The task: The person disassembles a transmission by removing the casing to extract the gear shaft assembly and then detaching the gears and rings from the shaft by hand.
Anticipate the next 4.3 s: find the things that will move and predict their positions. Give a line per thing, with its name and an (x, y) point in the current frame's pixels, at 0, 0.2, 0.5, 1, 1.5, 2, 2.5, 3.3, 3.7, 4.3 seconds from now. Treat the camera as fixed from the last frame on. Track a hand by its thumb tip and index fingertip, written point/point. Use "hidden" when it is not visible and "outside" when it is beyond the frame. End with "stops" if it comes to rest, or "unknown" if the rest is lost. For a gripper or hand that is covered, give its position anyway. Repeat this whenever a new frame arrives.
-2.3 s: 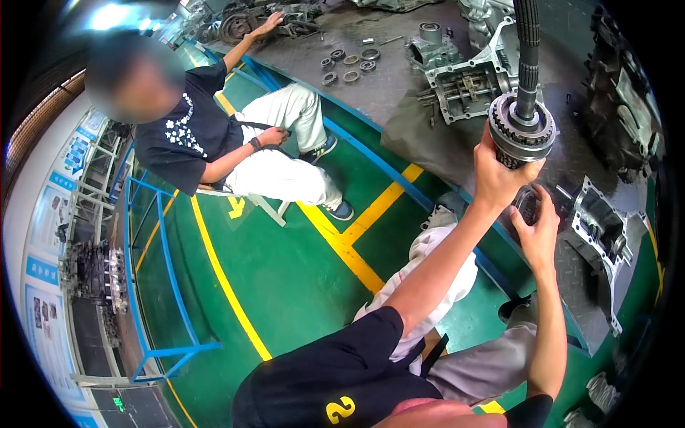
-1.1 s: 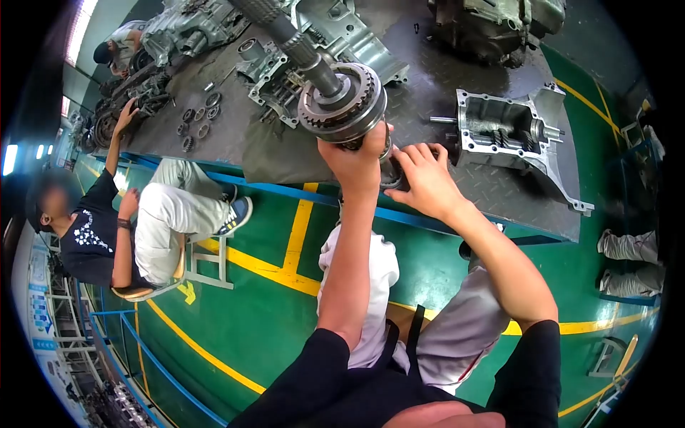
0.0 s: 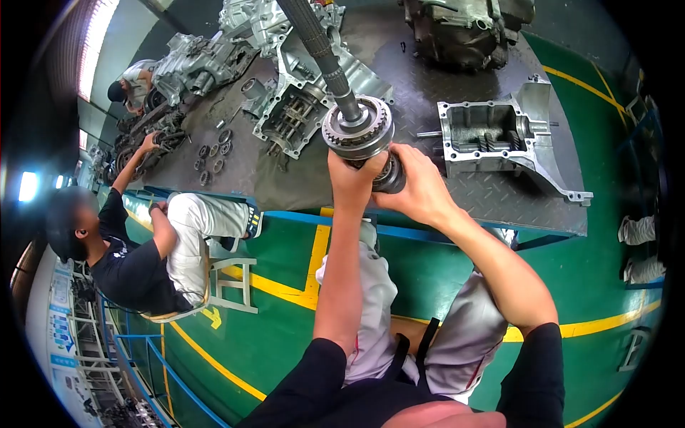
splined gear shaft assembly: (358, 126) (356, 128) (355, 129) (351, 135) (346, 135) (344, 142) (362, 148) (352, 165) (353, 131) (344, 129)
left hand: (380, 149)/(368, 129) (378, 153)/(366, 126) (379, 158)/(364, 129) (373, 168)/(364, 134) (367, 166)/(359, 138) (362, 173)/(353, 136) (380, 183)/(367, 147) (370, 180)/(375, 155) (371, 162)/(359, 128) (363, 157)/(352, 128)
right hand: (379, 196)/(391, 148) (374, 195)/(386, 147) (368, 193)/(380, 139) (367, 197)/(375, 141) (360, 197)/(374, 143) (360, 202)/(369, 146) (369, 204)/(379, 150) (378, 211)/(375, 155) (368, 190)/(384, 137) (362, 186)/(380, 136)

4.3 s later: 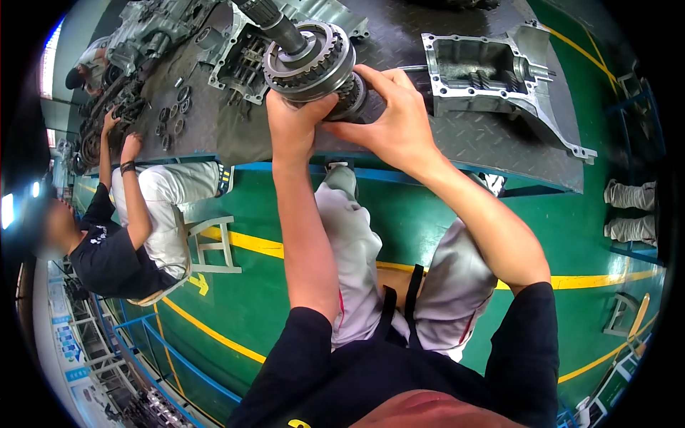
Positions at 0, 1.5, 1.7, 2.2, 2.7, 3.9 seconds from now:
left hand: (335, 93)/(320, 60) (336, 102)/(327, 67) (331, 101)/(323, 62) (315, 107)/(310, 60) (322, 105)/(305, 55) (313, 101)/(308, 58)

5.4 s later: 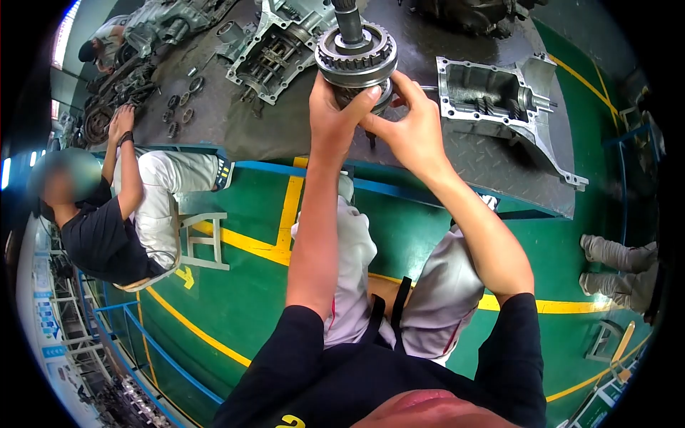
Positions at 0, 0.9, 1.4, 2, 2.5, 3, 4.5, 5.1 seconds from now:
splined gear shaft assembly: (355, 56) (357, 64) (324, 65) (336, 67) (327, 69) (350, 69) (367, 62) (359, 59)
dark helical gear: (396, 129) (396, 129) hidden hidden (397, 77) hidden (332, 44) (317, 43)
left hand: (376, 90)/(353, 56) (382, 88)/(362, 65) (362, 84)/(340, 67) (369, 90)/(344, 68) (360, 93)/(338, 67) (377, 98)/(351, 64) (391, 91)/(357, 64) (384, 86)/(350, 65)
right hand: (359, 118)/(383, 70) (382, 121)/(383, 76) (396, 148)/(387, 121) (414, 160)/(405, 122) (384, 99)/(402, 64) unknown

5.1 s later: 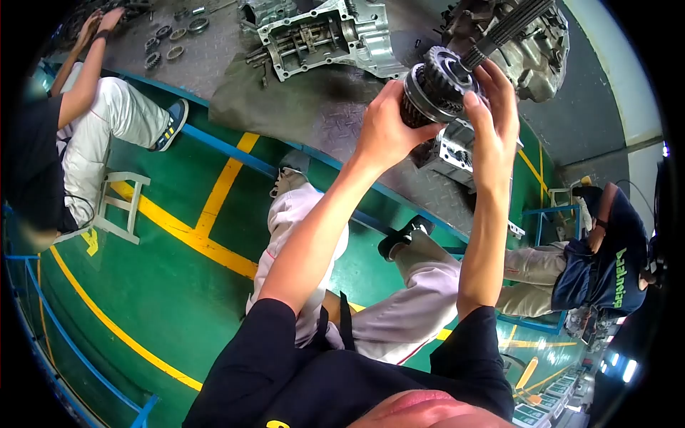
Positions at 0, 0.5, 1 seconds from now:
splined gear shaft assembly: (430, 93) (409, 84) (402, 83)
dark helical gear: (449, 76) (421, 57) (402, 52)
left hand: (439, 123)/(419, 92) (430, 113)/(413, 91) (424, 111)/(416, 92)
right hand: (472, 92)/(486, 60) (461, 128)/(468, 114) (429, 148)/(439, 133)

